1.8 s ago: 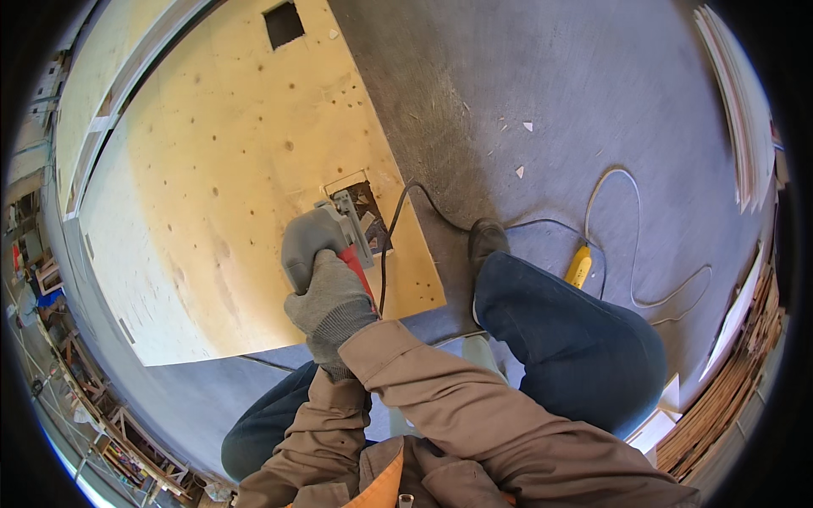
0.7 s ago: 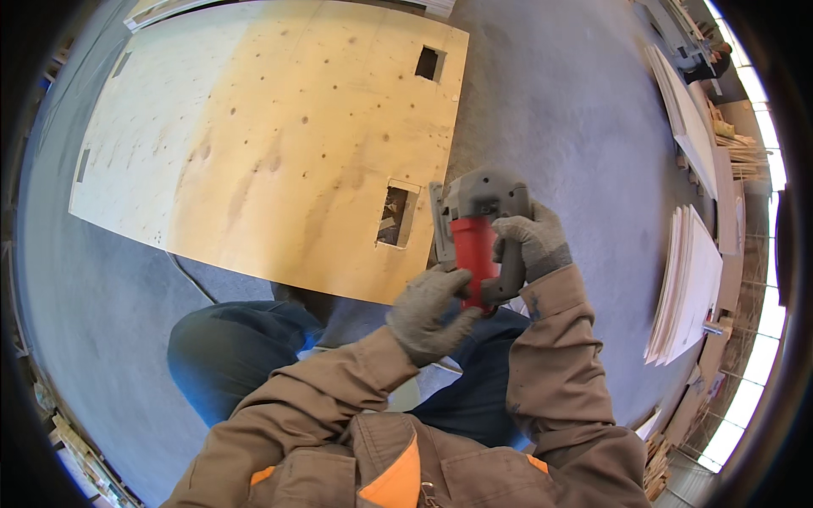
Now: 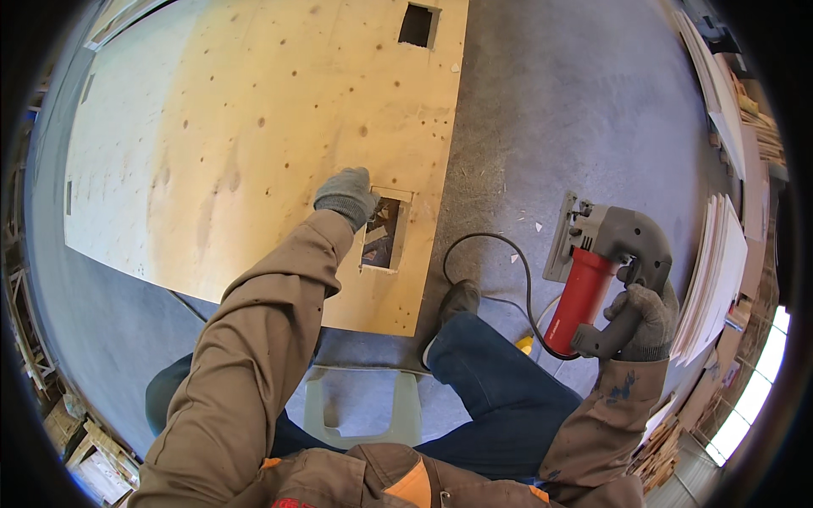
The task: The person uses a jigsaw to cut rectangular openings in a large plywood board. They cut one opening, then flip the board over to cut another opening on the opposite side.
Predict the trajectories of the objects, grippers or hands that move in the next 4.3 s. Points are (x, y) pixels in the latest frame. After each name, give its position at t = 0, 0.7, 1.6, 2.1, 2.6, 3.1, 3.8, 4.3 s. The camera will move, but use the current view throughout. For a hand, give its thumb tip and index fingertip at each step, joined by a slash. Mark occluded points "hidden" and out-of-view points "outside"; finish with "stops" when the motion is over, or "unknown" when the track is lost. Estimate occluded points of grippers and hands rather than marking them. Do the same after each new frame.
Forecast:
red and gray corded jigsaw: (610, 259) (605, 259) (525, 300) (432, 245) (416, 220) (414, 218) (412, 219) (407, 217)
left hand: (375, 195)/(361, 181) (435, 264)/(433, 264) (451, 391)/(450, 351) (470, 292)/(478, 266) (453, 250)/(453, 236) (440, 242)/(448, 234) (440, 246)/(438, 239) (438, 240)/(430, 243)
right hand: (636, 290)/(637, 263) (635, 285)/(634, 264) (550, 310)/(554, 281) (465, 286)/(472, 245) (443, 252)/(456, 223) (440, 247)/(450, 222) (436, 250)/(449, 228) (426, 256)/(434, 235)

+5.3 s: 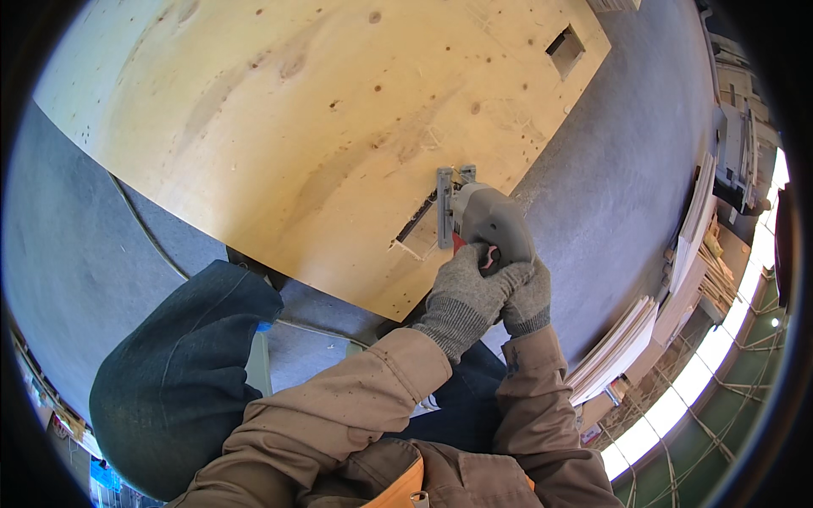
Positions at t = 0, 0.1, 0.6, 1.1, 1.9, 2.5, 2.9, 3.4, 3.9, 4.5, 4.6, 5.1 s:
red and gray corded jigsaw: (485, 222) (485, 221) (486, 219) (487, 215) (488, 209) stops
left hand: (530, 268)/(500, 259) (530, 268)/(505, 259) (523, 267)/(508, 254) (520, 264)/(507, 251) (520, 259)/(511, 246) (525, 256)/(516, 245) (525, 257)/(514, 248) (523, 254)/(515, 247) (528, 251)/(520, 244) (525, 247)/(518, 238) (525, 247)/(518, 238) (520, 250)/(513, 242)
right hand: (489, 263)/(499, 240) (489, 264)/(500, 239) (488, 264)/(502, 237) (489, 261)/(503, 236) (491, 264)/(505, 230) (498, 266)/(507, 229) (500, 267)/(507, 230) (503, 264)/(509, 229) (504, 264)/(511, 227) (504, 262)/(509, 222) (504, 263)/(508, 224) (502, 268)/(506, 232)

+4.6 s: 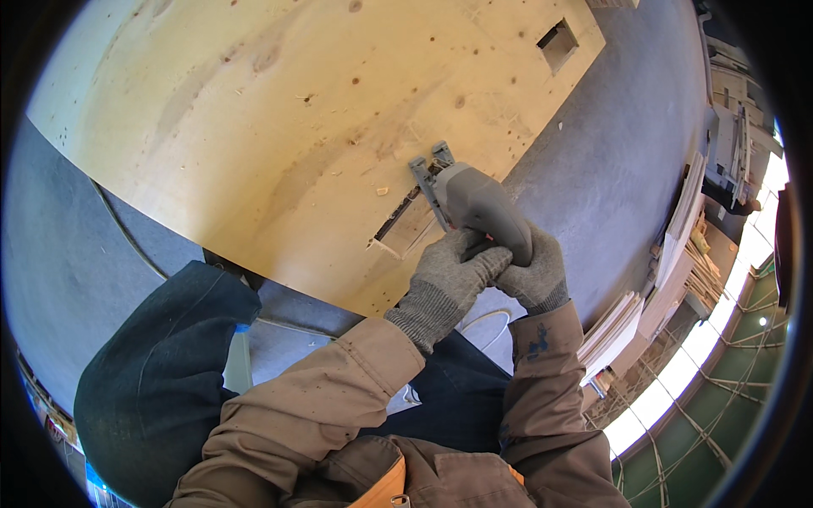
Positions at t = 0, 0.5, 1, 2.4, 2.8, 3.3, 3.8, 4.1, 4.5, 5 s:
red and gray corded jigsaw: (474, 204) (472, 206) (510, 236) (452, 349) (430, 351) (425, 363) (440, 368) (435, 271) (438, 195) (429, 165)
left hand: (508, 251)/(502, 240) (502, 254)/(496, 243) (538, 300)/(531, 275) (441, 410)/(436, 355) (433, 405)/(431, 346) (397, 395)/(398, 321) (391, 371)/(439, 302) (422, 288)/(455, 230) (425, 209)/(438, 160) (410, 168)/(424, 126)
right hand: (486, 265)/(491, 225) (484, 271)/(489, 232) (514, 309)/(523, 261) (415, 362)/(429, 340) (397, 363)/(426, 326) (389, 423)/(433, 356) (415, 435)/(452, 389) (488, 461)/(525, 438) (557, 460)/(589, 438) (560, 449)/(584, 423)

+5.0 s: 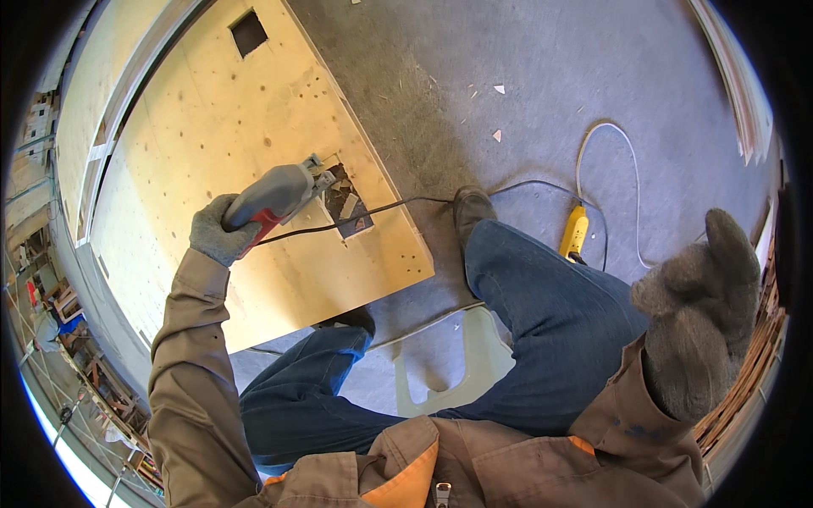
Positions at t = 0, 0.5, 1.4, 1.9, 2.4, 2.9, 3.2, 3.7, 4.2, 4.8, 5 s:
left hand: (254, 225)/(244, 202) (251, 226)/(241, 203) (241, 222)/(232, 198) (239, 222)/(243, 193) (237, 215)/(238, 196) (237, 213)/(239, 197) (241, 211)/(242, 194) (237, 215)/(238, 197) (237, 211)/(238, 193) stops
right hand: (679, 333)/(715, 211) (649, 324)/(675, 197) (609, 338)/(620, 204) (573, 328)/(589, 209) (567, 324)/(592, 215) (566, 334)/(587, 243) (559, 343)/(577, 248) (583, 348)/(598, 277) (571, 345)/(589, 262) (562, 358)/(577, 276) (574, 352)/(590, 275)

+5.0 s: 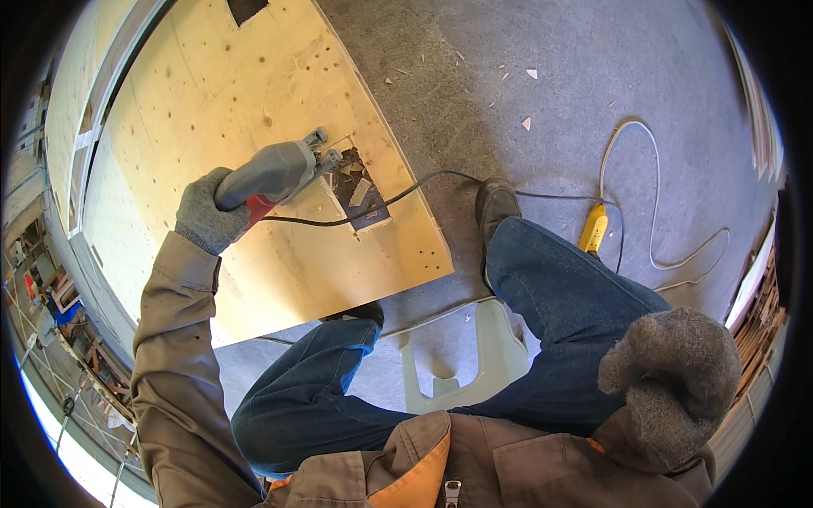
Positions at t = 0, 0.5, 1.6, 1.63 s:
red and gray corded jigsaw: (271, 177) (275, 173) (287, 166) (288, 166)
left hand: (241, 204)/(238, 181) (246, 199)/(242, 177) (254, 195)/(252, 169) (254, 194)/(252, 168)

